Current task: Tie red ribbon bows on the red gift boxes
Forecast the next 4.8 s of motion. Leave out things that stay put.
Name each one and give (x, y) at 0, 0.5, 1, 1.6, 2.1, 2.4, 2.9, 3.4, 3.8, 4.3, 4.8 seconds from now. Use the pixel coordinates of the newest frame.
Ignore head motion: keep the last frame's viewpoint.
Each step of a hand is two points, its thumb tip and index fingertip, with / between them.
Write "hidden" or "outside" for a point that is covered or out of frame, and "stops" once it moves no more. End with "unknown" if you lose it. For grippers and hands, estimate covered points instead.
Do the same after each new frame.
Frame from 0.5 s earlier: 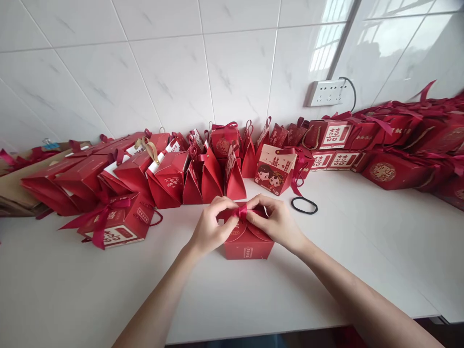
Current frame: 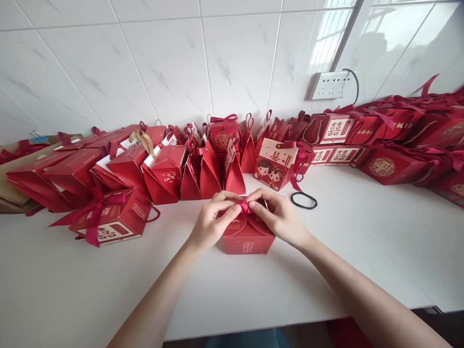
red satin ribbon: (244, 207) (242, 210) (241, 206) (244, 207) (244, 213) (244, 215) (245, 215) (244, 212) (246, 214) (243, 217) (244, 217)
left hand: (241, 206)/(246, 216) (237, 207)/(234, 225) (234, 209)/(229, 226) (234, 206)/(237, 216) (227, 206)/(230, 212) (223, 211)/(224, 220) (230, 208)/(215, 225) (233, 207)/(221, 226) (235, 212)/(222, 231) (235, 214)/(224, 235) (233, 217)/(224, 237)
right hand: (247, 202)/(245, 209) (252, 204)/(251, 207) (248, 212)/(247, 212) (253, 205)/(256, 214) (260, 211)/(269, 220) (263, 214)/(272, 223) (271, 193)/(288, 216) (255, 223)/(273, 230) (260, 221)/(279, 224) (256, 221)/(276, 227) (262, 223)/(281, 224)

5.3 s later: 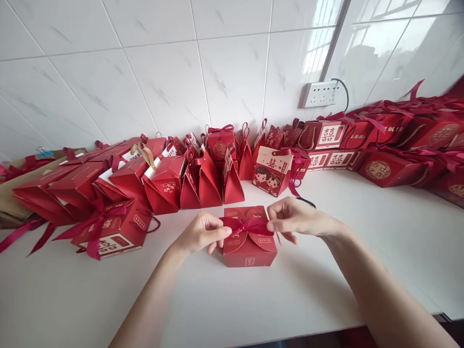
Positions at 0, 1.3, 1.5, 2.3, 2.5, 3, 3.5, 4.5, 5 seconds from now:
red gift box with petal lid: (249, 238) (255, 246) (255, 244) (241, 261) (240, 260) (241, 262) (240, 262) (236, 261) (239, 255)
red satin ribbon: (246, 226) (253, 230) (252, 226) (246, 242) (245, 241) (242, 242) (239, 239) (238, 235) (240, 234)
left hand: (232, 230)/(219, 250) (229, 213)/(219, 189) (222, 203)/(223, 198) (233, 219)/(233, 199) (233, 223)/(233, 211) (227, 218)/(218, 226) (217, 209)/(208, 222) (177, 197)/(170, 211) (150, 194)/(153, 208)
right hand: (265, 225)/(281, 227) (265, 186)/(259, 204) (273, 179)/(269, 205) (260, 192)/(259, 211) (253, 208)/(251, 214) (251, 221)/(250, 225) (260, 242)/(275, 263) (350, 218)/(341, 221) (365, 177)/(352, 202)

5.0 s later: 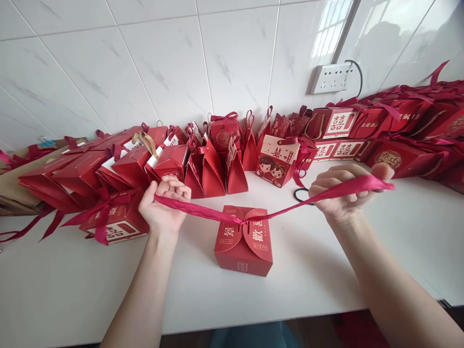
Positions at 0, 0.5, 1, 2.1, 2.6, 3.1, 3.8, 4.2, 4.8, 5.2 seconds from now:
red gift box with petal lid: (244, 242) (245, 243) (244, 244) (242, 242) (243, 243) (242, 244) (254, 241) (252, 241) (250, 243) (251, 245)
red satin ribbon: (244, 221) (247, 223) (246, 227) (243, 227) (244, 230) (244, 231) (251, 225) (245, 221) (241, 224) (242, 219)
left hand: (153, 181)/(157, 195) (216, 205)/(216, 222) (224, 236)/(211, 237) (218, 233)/(206, 230) (218, 233)/(206, 230) (218, 233)/(204, 231) (226, 238)/(211, 237) (220, 224)/(205, 226) (226, 228)/(221, 217) (227, 222)/(228, 228)
right hand: (380, 163)/(362, 190) (264, 218)/(281, 231) (272, 248)/(289, 249) (280, 257)/(292, 247) (277, 256)/(292, 245) (277, 252)/(293, 241) (267, 212)/(271, 225) (246, 218)/(247, 222) (244, 220)/(252, 217) (243, 221)/(246, 215)

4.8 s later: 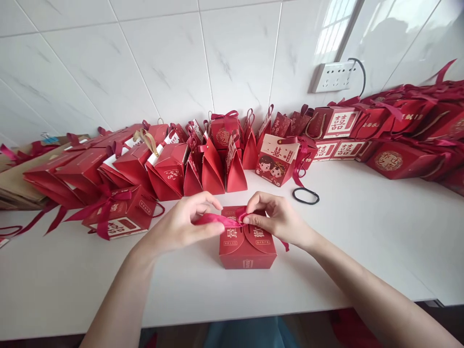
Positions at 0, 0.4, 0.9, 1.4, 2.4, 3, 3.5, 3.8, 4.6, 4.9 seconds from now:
red satin ribbon: (238, 221) (239, 217) (245, 216) (243, 211) (241, 212) (238, 216) (241, 212) (245, 219) stops
left hand: (223, 225)/(219, 215) (224, 220)/(225, 226) (241, 211)/(241, 214) (244, 203)/(243, 209) (242, 202)/(243, 206) (236, 217)/(240, 221) (249, 215)/(248, 221) (245, 212)/(249, 226) (237, 212)/(239, 233) (233, 212)/(227, 234)
right hand: (241, 218)/(249, 215) (240, 219)/(244, 213) (242, 217)/(238, 218) (242, 220)/(237, 226) (243, 222)/(238, 226) (240, 217)/(239, 221) (243, 213)/(244, 217) (243, 211)/(244, 219) (243, 222)/(248, 220) (249, 222)/(253, 221)

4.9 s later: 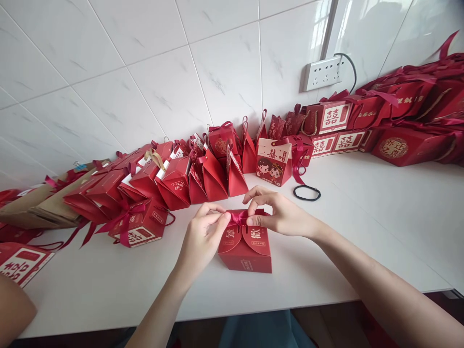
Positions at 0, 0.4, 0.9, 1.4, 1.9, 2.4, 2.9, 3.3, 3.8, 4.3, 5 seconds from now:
red gift box with petal lid: (245, 245) (247, 244) (247, 246) (247, 250) (270, 260) (272, 262) (270, 271) (273, 272) stops
red satin ribbon: (239, 218) (239, 228) (240, 232) (244, 236) (265, 240) (266, 246) (266, 258) (266, 257) (269, 258) (272, 258) (274, 261)
left hand: (229, 214)/(227, 235) (227, 226)/(223, 238) (223, 234)/(219, 247) (223, 233)/(224, 245) (246, 233)/(243, 239) (250, 254)/(262, 248) (251, 263)/(247, 280) (255, 260)/(249, 284) (252, 258)/(245, 283) (252, 258)/(244, 284) (251, 258)/(240, 282)
right hand: (244, 222)/(249, 221) (255, 236)/(260, 238) (261, 243)/(265, 245) (267, 247)/(274, 245) (246, 217)/(242, 208) (270, 183)/(274, 192) (285, 254)/(309, 279) (290, 246)/(313, 280) (296, 247)/(320, 280) (304, 246)/(327, 279) (306, 249)/(330, 280)

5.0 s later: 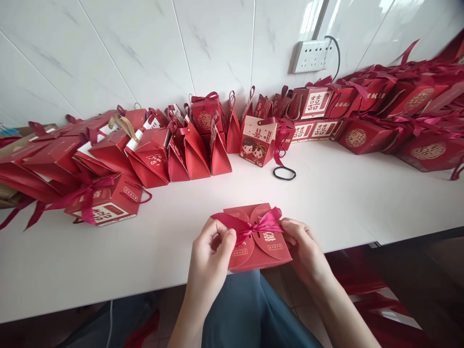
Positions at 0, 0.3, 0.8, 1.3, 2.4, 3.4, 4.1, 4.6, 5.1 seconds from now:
red satin ribbon: (254, 228) (253, 227) (221, 222) (223, 224) (251, 222) (258, 224) (255, 220) stops
left hand: (233, 227)/(222, 249) (230, 235)/(227, 231) (262, 250)/(263, 232) (264, 249)/(264, 230) (264, 250)/(265, 228) (263, 249)/(271, 229) (265, 251)/(269, 228) (267, 251)/(263, 221) (265, 250)/(259, 221)
right hand: (282, 216)/(297, 241) (299, 196)/(306, 216) (225, 221)/(232, 224) (221, 219)/(219, 225) (232, 191)/(236, 194) (254, 190)/(260, 187) (279, 237)/(280, 234) (269, 225)/(270, 230) (278, 223)/(285, 236)

